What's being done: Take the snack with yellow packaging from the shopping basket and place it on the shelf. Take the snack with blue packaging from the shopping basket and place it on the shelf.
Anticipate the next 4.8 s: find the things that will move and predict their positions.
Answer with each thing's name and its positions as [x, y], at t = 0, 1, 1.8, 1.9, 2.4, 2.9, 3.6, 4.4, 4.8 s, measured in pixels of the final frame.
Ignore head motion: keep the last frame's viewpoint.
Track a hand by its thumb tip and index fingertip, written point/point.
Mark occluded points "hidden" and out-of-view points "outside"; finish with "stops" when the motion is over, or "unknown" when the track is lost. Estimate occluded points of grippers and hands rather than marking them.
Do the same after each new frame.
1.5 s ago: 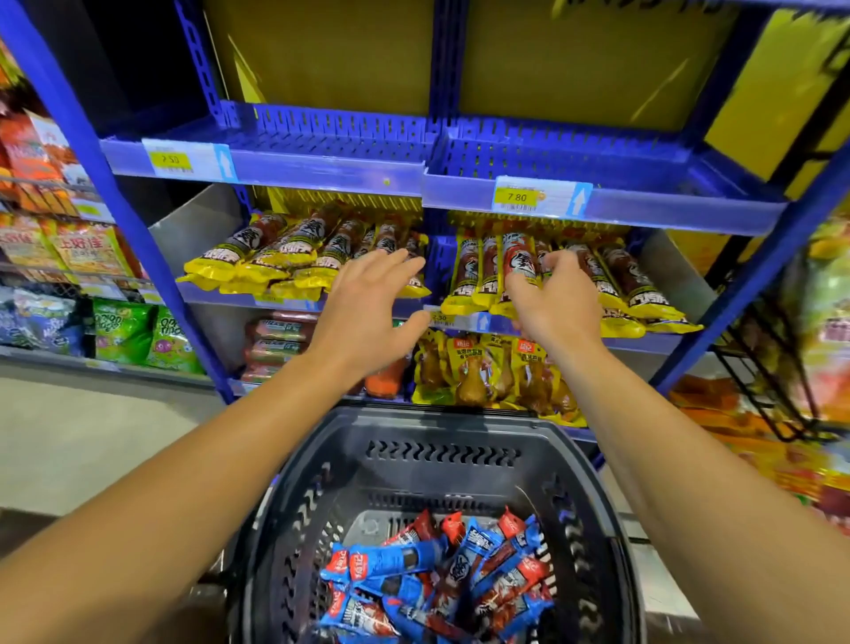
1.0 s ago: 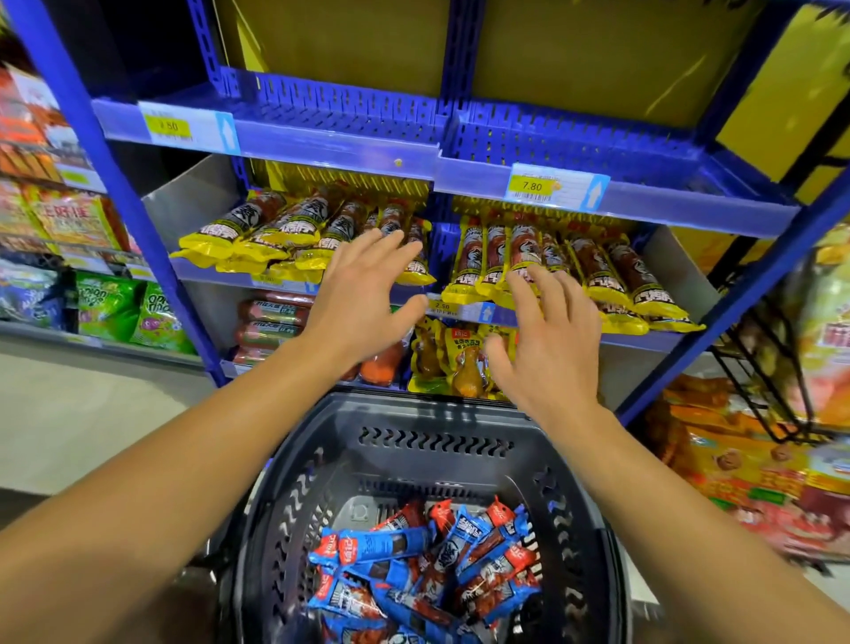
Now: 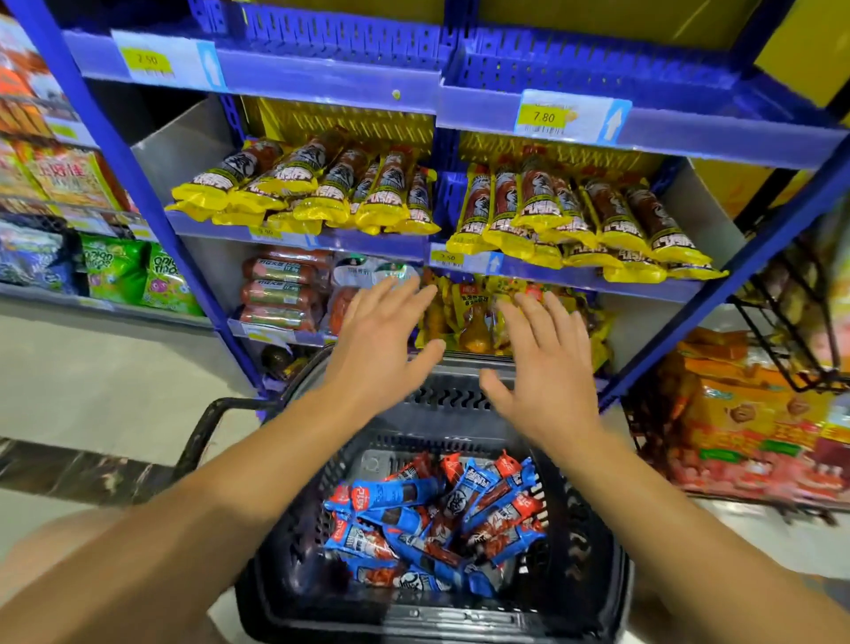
blue-wrapped sausage snack: [466, 494] [453, 499] [418, 449] [398, 458] [356, 493] [373, 480] [354, 404] outside outside
blue-wrapped sausage snack: [436, 558] [436, 558] [436, 558] [436, 558] [420, 539] [450, 510] [481, 402] [287, 13] outside
left hand: [442, 339]/[431, 285] [416, 495]/[401, 467] [398, 461]/[387, 455] [402, 461]/[398, 459] [359, 493]/[364, 484] [371, 477]/[381, 472] [371, 439]/[358, 372] [108, 89]/[84, 35] outside
right hand: [484, 367]/[506, 302] [463, 483]/[477, 461] [455, 484]/[465, 480] [432, 505]/[446, 495] [431, 543]/[438, 547] [441, 535]/[451, 524] [468, 481]/[470, 406] [284, 105]/[309, 63] [270, 41]/[298, 17]

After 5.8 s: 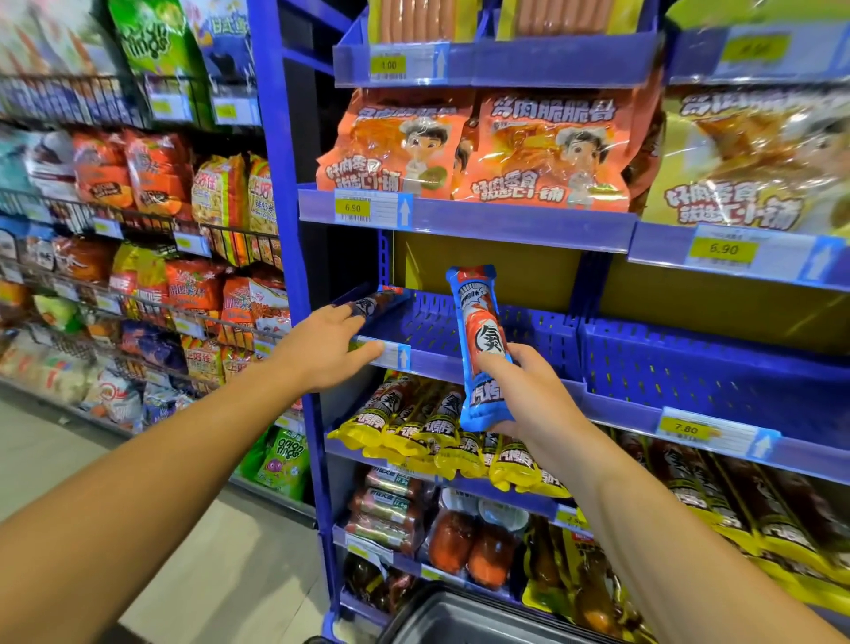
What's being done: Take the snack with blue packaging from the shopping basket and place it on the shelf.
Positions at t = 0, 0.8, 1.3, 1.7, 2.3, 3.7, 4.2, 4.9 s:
blue-wrapped sausage snack: [481, 345] [423, 333] [392, 316] [401, 318] [404, 313] hidden hidden hidden
left hand: [378, 343]/[358, 312] [394, 368]/[399, 355] [370, 299]/[355, 310] [412, 351]/[398, 310] [425, 345]/[407, 316] outside outside outside
right hand: [477, 355]/[483, 345] [442, 364]/[461, 329] [469, 410]/[481, 346] [470, 412]/[482, 347] [474, 410]/[481, 344] outside outside outside

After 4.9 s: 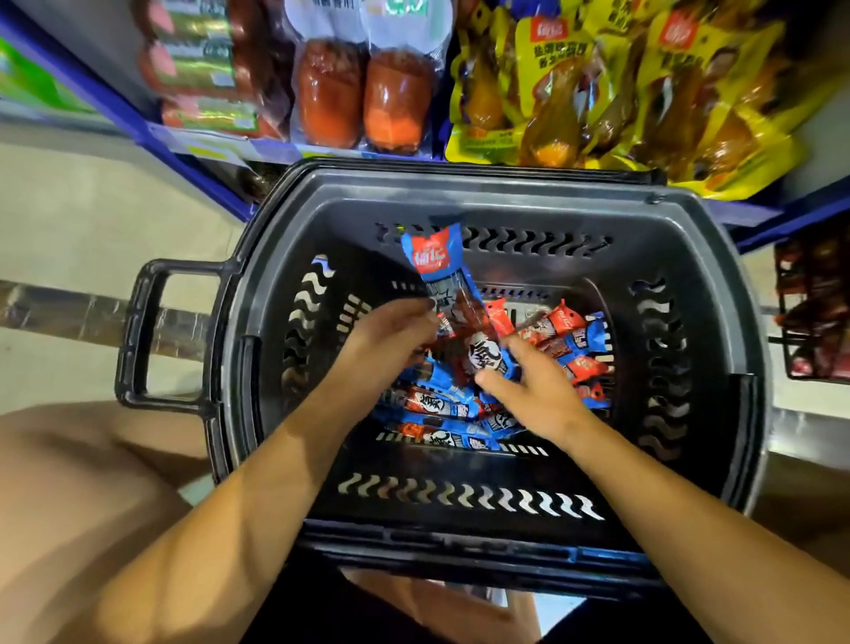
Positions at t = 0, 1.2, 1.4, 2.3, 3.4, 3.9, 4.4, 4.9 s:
blue-wrapped sausage snack: [460, 312] [446, 361] [443, 357] [244, 363] hidden hidden hidden hidden
blue-wrapped sausage snack: [568, 344] [544, 352] [550, 340] [427, 327] hidden hidden hidden hidden
left hand: [434, 311]/[440, 308] [454, 368]/[456, 356] [454, 361]/[453, 350] [220, 377]/[258, 350] unknown
right hand: [478, 373]/[482, 353] [571, 316]/[574, 321] [589, 319]/[583, 321] [436, 490]/[402, 431] unknown

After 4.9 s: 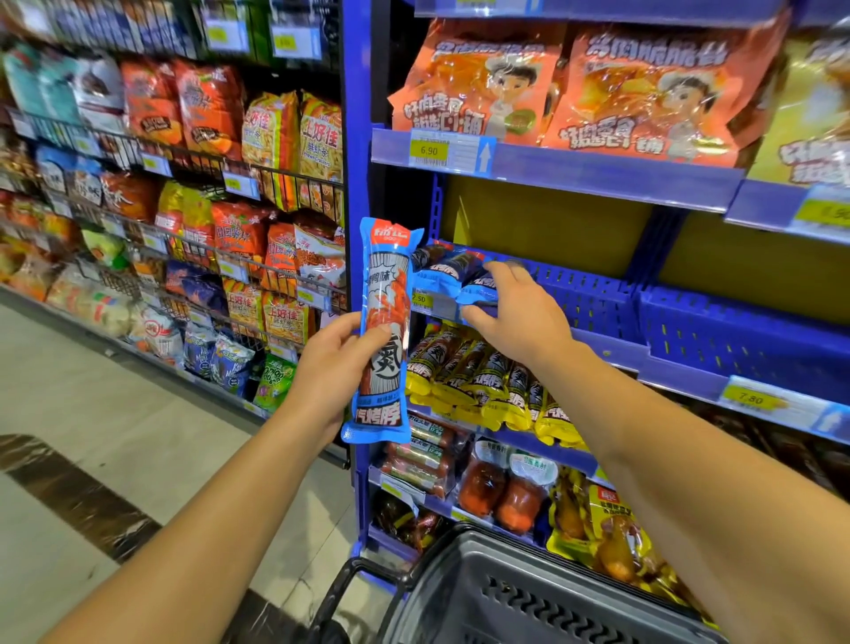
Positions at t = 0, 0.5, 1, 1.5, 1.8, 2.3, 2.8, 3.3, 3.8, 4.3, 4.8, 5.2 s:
blue-wrapped sausage snack: [382, 332] [477, 354] [573, 327] [557, 300] [570, 294] [551, 286] [555, 287] [543, 293] stops
left hand: [387, 325]/[395, 323] [491, 347]/[495, 341] [560, 402]/[570, 332] [562, 331]/[557, 286] [586, 311]/[573, 281] [577, 311]/[562, 297] [575, 312]/[560, 291] [618, 365]/[585, 315] outside/[570, 564] outside outside outside
right hand: [464, 304]/[487, 258] [490, 299]/[485, 302] [606, 275]/[595, 301] [659, 352]/[666, 348] [655, 359]/[658, 363] [658, 360]/[660, 371] [659, 359]/[657, 361] [653, 419]/[676, 343] outside/[635, 568] outside outside outside

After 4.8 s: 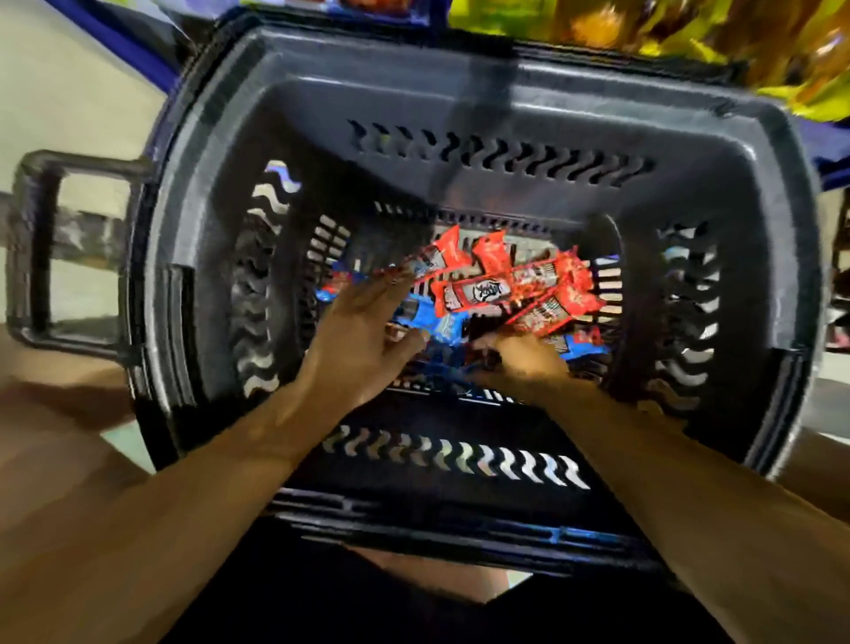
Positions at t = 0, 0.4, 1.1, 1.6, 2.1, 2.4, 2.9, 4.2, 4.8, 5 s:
blue-wrapped sausage snack: [445, 361] [425, 358] [413, 310] [405, 318] [419, 325] [414, 347] [405, 361] hidden hidden hidden
blue-wrapped sausage snack: [568, 348] [568, 348] [568, 348] [512, 356] [515, 322] [548, 340] [511, 365] hidden hidden hidden
left hand: [421, 329]/[406, 281] [406, 314]/[388, 274] [416, 299]/[416, 287] [409, 309]/[416, 291] [432, 310]/[435, 298] [422, 316]/[433, 313] [419, 357]/[431, 337] unknown
right hand: [466, 376]/[473, 348] [458, 372]/[450, 357] [442, 385]/[430, 364] [530, 322]/[535, 346] [560, 279]/[548, 282] [614, 254]/[545, 275] [473, 371]/[472, 343] unknown

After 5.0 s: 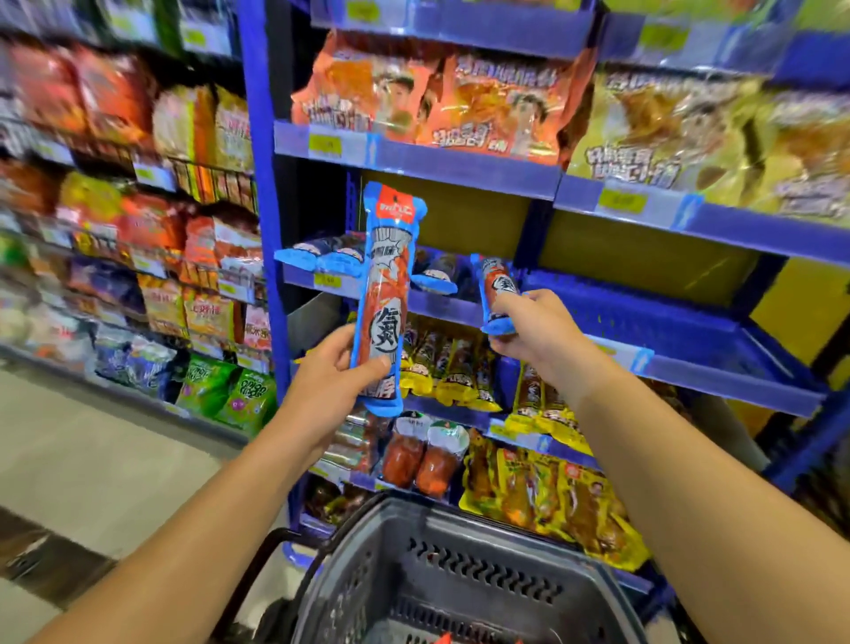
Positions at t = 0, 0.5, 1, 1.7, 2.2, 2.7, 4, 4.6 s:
blue-wrapped sausage snack: [384, 299] [390, 302] [379, 298] [425, 292] [444, 263] [449, 270] [449, 270] hidden
blue-wrapped sausage snack: [497, 292] [499, 291] [474, 286] [476, 284] [476, 284] [476, 284] [476, 284] hidden
left hand: [389, 357]/[388, 330] [395, 352]/[393, 324] [382, 345]/[381, 318] [422, 317]/[421, 308] [455, 259]/[439, 255] [466, 293]/[447, 264] [467, 506]/[451, 452] outside/[408, 640]
right hand: [483, 304]/[501, 300] [493, 307]/[491, 267] [470, 292]/[472, 267] [535, 353]/[551, 320] [535, 350]/[549, 322] [534, 349]/[549, 324] [504, 520]/[516, 454] outside

